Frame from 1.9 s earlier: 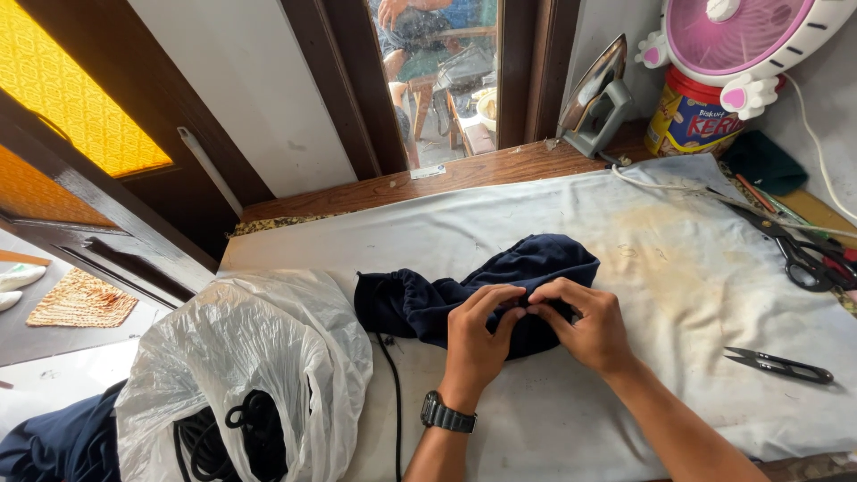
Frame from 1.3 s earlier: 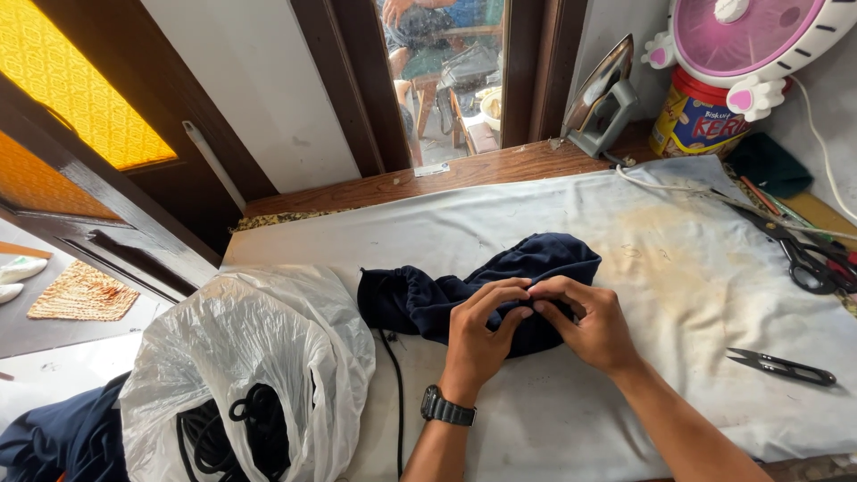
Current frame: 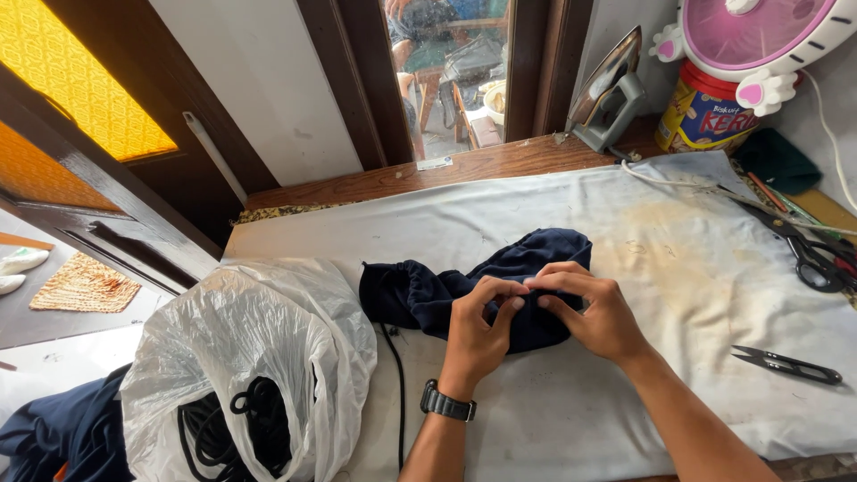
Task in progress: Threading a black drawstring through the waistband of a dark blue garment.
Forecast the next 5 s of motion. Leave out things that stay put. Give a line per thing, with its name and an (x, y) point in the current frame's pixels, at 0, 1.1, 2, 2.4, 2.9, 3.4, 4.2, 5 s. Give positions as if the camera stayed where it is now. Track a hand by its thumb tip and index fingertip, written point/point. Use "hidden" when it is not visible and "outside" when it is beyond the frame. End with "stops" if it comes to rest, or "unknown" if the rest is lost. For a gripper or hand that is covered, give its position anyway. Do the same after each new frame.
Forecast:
left hand: (520, 295)/(528, 293) (514, 301)/(523, 289) (529, 307)/(535, 303) (531, 313)/(526, 302) (527, 314)/(530, 306) (525, 325)/(521, 327) (539, 314)/(528, 307) (529, 316)/(526, 318)
right hand: (534, 297)/(527, 287) (551, 296)/(559, 293) (540, 299)/(534, 297) (533, 307)/(524, 302) (537, 309)/(535, 307) (540, 306)/(543, 311) (532, 302)/(534, 304) (527, 322)/(526, 302)

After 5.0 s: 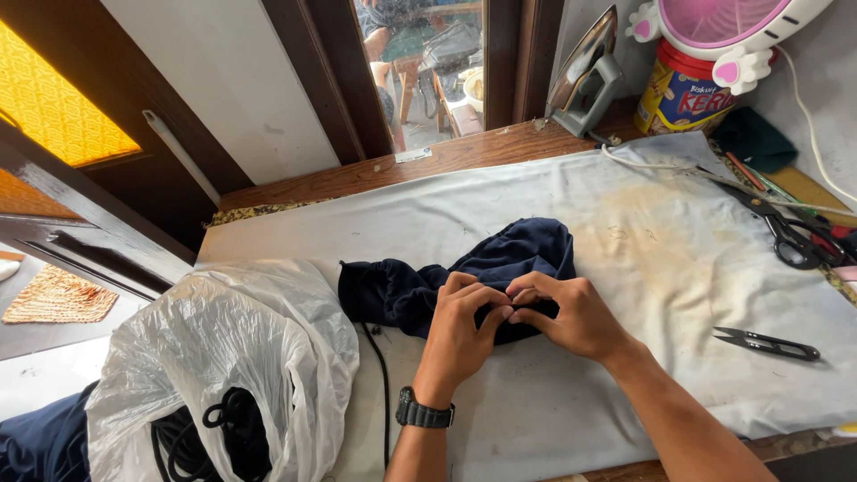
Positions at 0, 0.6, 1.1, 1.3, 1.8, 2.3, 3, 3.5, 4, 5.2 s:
left hand: (511, 310)/(508, 313) (514, 321)/(511, 322) (515, 312)/(510, 315) (519, 316)/(510, 314) (519, 304)/(505, 307) (510, 301)/(506, 305) (515, 304)/(510, 307) (506, 295)/(510, 299) (520, 297)/(513, 294) (510, 306)/(510, 310)
right hand: (509, 316)/(508, 295) (506, 323)/(495, 298) (514, 317)/(514, 313) (512, 320)/(505, 303) (522, 307)/(521, 296) (513, 311)/(516, 301) (511, 310)/(516, 307) (513, 298)/(515, 296) (510, 298)/(516, 302) (517, 304)/(516, 300)

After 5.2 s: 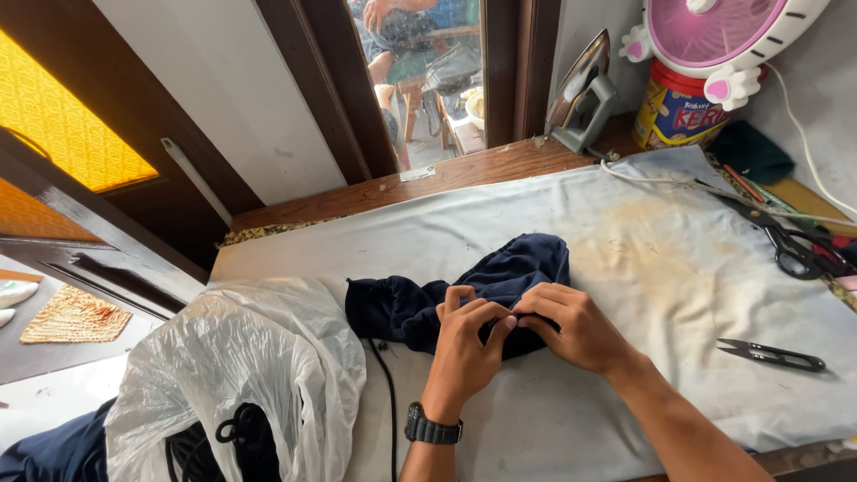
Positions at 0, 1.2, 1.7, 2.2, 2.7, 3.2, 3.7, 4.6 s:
dark blue garment: (462, 293) (461, 294) (459, 294) (458, 294) (458, 296) (457, 296) (459, 297) (504, 291)
black drawstring: (394, 402) (394, 405) (392, 404) (392, 404) (393, 405) (393, 405) (393, 405) (367, 405)
left hand: (512, 320)/(512, 324) (506, 314)/(508, 318) (507, 314)/(512, 325) (517, 322)/(509, 320) (502, 314)/(505, 320) (507, 312)/(508, 320) (519, 327)/(506, 323) (425, 296)/(421, 287)
right hand: (518, 318)/(518, 314) (515, 316)/(521, 308) (511, 322)/(517, 316) (512, 319)/(502, 302) (513, 317)/(516, 314) (513, 314)/(519, 313) (519, 313)/(520, 322) (658, 233)/(656, 237)

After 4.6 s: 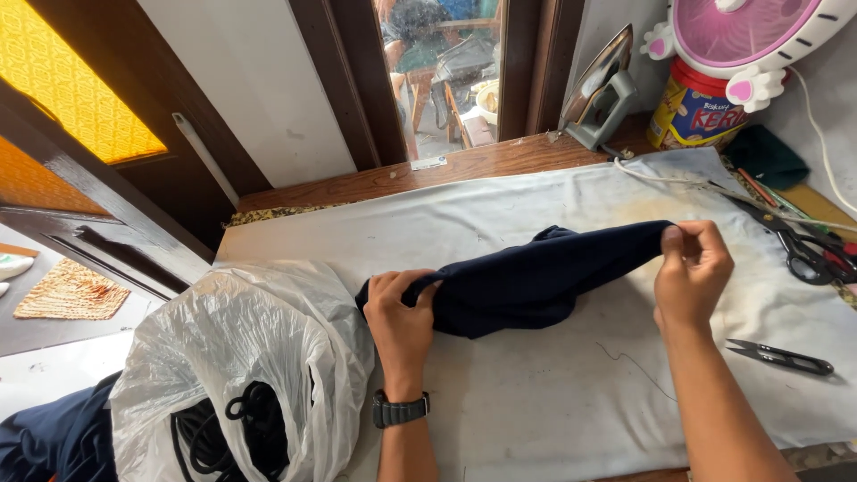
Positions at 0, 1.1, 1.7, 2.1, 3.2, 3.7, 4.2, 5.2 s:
dark blue garment: (516, 281) (477, 283) (477, 283) stops
black drawstring: (375, 388) (403, 390) (404, 389) (403, 387) (400, 384) stops
left hand: (437, 283)/(434, 273) (527, 303)/(524, 312) (534, 302)/(524, 304) (533, 299)/(523, 280) (529, 295)/(518, 299) (530, 297)/(522, 287) (520, 295)/(516, 291) (511, 295)/(515, 296)
right hand: (673, 230)/(671, 234) (528, 301)/(529, 300) (527, 297)/(528, 283) (526, 293)/(524, 293) (530, 299)/(522, 294) (533, 298)/(525, 298) (522, 306)/(521, 282) (520, 306)/(519, 286)

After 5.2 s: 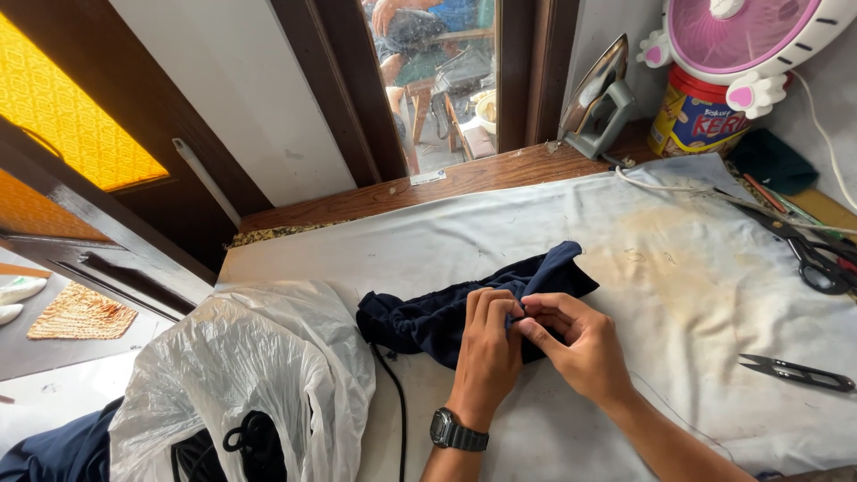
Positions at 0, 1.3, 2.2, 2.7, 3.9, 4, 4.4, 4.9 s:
left hand: (515, 315)/(519, 317) (523, 312)/(517, 310) (538, 322)/(542, 317) (530, 320)/(540, 303) (538, 324)/(532, 311) (525, 319)/(527, 309) (513, 318)/(524, 316) (523, 323)/(526, 317)
right hand: (525, 326)/(523, 305) (537, 320)/(524, 310) (535, 325)/(538, 312) (548, 326)/(549, 321) (547, 314)/(548, 323) (545, 316)/(537, 313) (545, 310)/(526, 300) (576, 303)/(572, 315)

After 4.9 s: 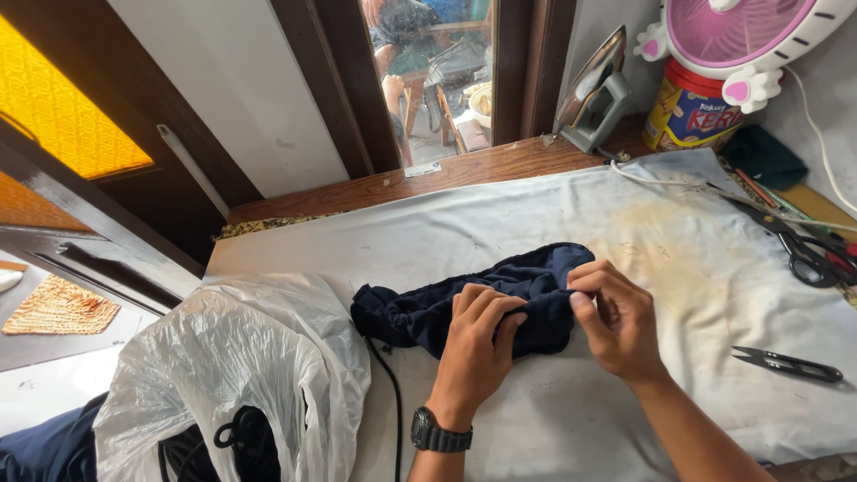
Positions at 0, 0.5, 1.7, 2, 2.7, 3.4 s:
dark blue garment: (470, 301) (488, 303) (467, 308) stops
left hand: (522, 313)/(526, 307) (510, 304)/(486, 320) (520, 312)/(523, 324) (524, 315)/(527, 328) (521, 311)/(531, 294) (531, 313)/(530, 309)
right hand: (575, 293)/(571, 306) (625, 270)/(618, 282) (525, 324)/(526, 299) (527, 320)/(524, 306) (529, 320)/(532, 308) (525, 319)/(519, 293)

